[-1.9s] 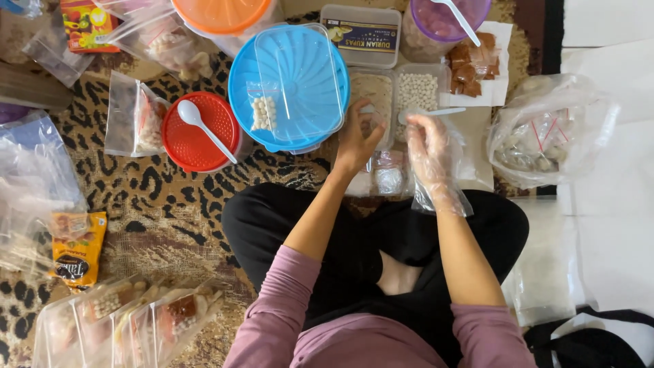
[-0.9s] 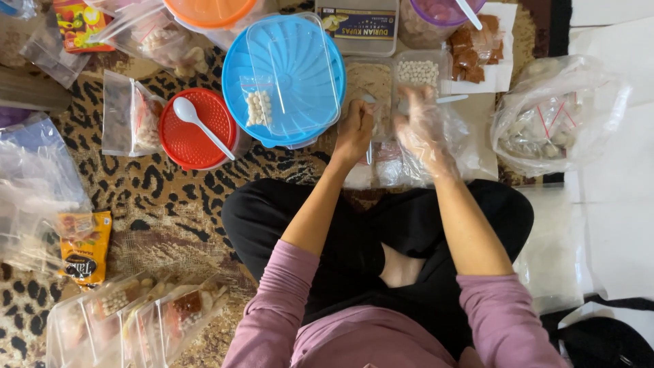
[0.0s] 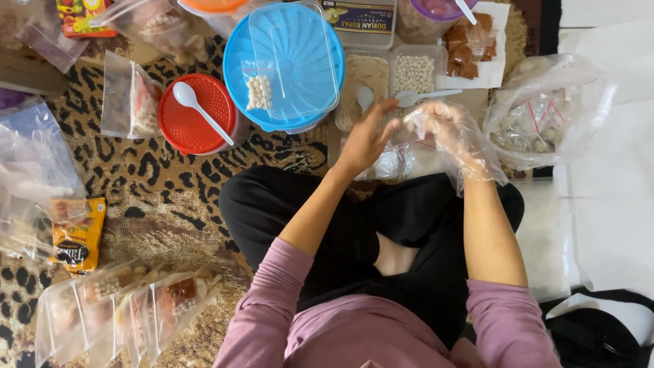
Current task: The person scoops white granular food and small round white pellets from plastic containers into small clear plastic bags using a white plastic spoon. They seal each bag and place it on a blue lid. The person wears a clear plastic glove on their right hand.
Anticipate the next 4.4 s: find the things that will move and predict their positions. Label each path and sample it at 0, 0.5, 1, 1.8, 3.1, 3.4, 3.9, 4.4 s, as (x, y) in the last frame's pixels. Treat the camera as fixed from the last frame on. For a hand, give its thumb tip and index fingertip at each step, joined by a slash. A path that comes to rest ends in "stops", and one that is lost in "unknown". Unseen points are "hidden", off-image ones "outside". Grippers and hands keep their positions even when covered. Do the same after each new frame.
small clear zip bag of powder: (409, 124) (364, 116) (376, 123) (372, 118) (383, 144) (386, 161) (382, 201) (379, 206)
left hand: (399, 123)/(399, 101) (366, 127)/(360, 110) (364, 118)/(365, 116) (363, 112)/(364, 112) (385, 151)/(379, 116) (392, 177)/(377, 132) (404, 214)/(379, 178) (386, 213)/(374, 176)
right hand: (410, 121)/(411, 125) (374, 124)/(385, 111) (381, 114)/(384, 111) (382, 101)/(402, 111) (393, 136)/(401, 135) (396, 155)/(404, 155) (400, 198)/(406, 198) (415, 210)/(398, 206)

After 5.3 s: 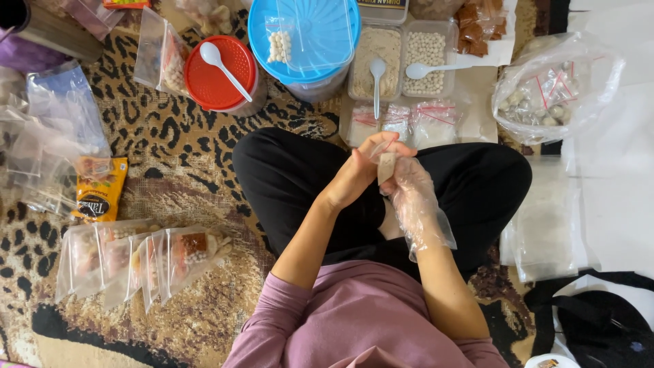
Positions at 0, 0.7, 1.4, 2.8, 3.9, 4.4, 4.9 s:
small clear zip bag of powder: (386, 166) (381, 162) (361, 109) (361, 94) stops
white plastic spoon: (377, 82) (377, 82) (377, 82) (394, 80) (403, 70) (390, 81) (401, 72)
left hand: (353, 150)/(397, 132) (361, 148)/(396, 136) (353, 96)/(347, 89) (374, 96)/(357, 80) stops
right hand: (398, 160)/(389, 172) (380, 162)/(376, 166) (386, 111)/(382, 108) (428, 65)/(413, 70) (443, 48)/(427, 56) (419, 67)/(406, 73) (445, 54)/(428, 64)

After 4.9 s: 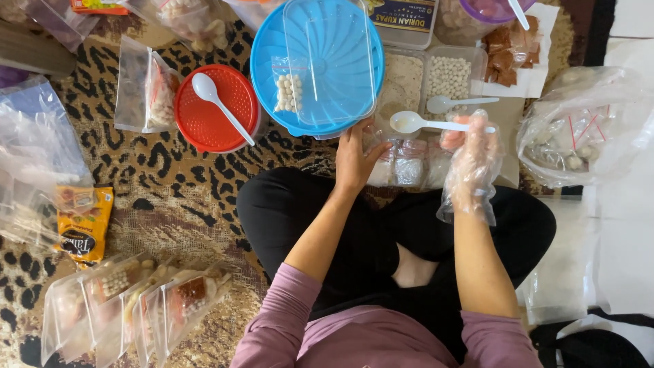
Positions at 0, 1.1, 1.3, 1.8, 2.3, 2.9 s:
small clear zip bag of powder: (376, 139) (381, 143) (382, 144) (391, 142) (390, 143) (401, 147)
white plastic spoon: (426, 124) (394, 104) stops
left hand: (392, 145)/(370, 122) (398, 149)/(376, 123) (399, 153)/(381, 127) (380, 134)/(382, 136) (380, 135)/(383, 138) (403, 161)/(396, 152)
right hand: (482, 115)/(459, 118) (405, 153)/(412, 145) (394, 146)/(398, 146) (405, 132)/(418, 144) (404, 152)/(410, 113) (410, 136)/(416, 136)

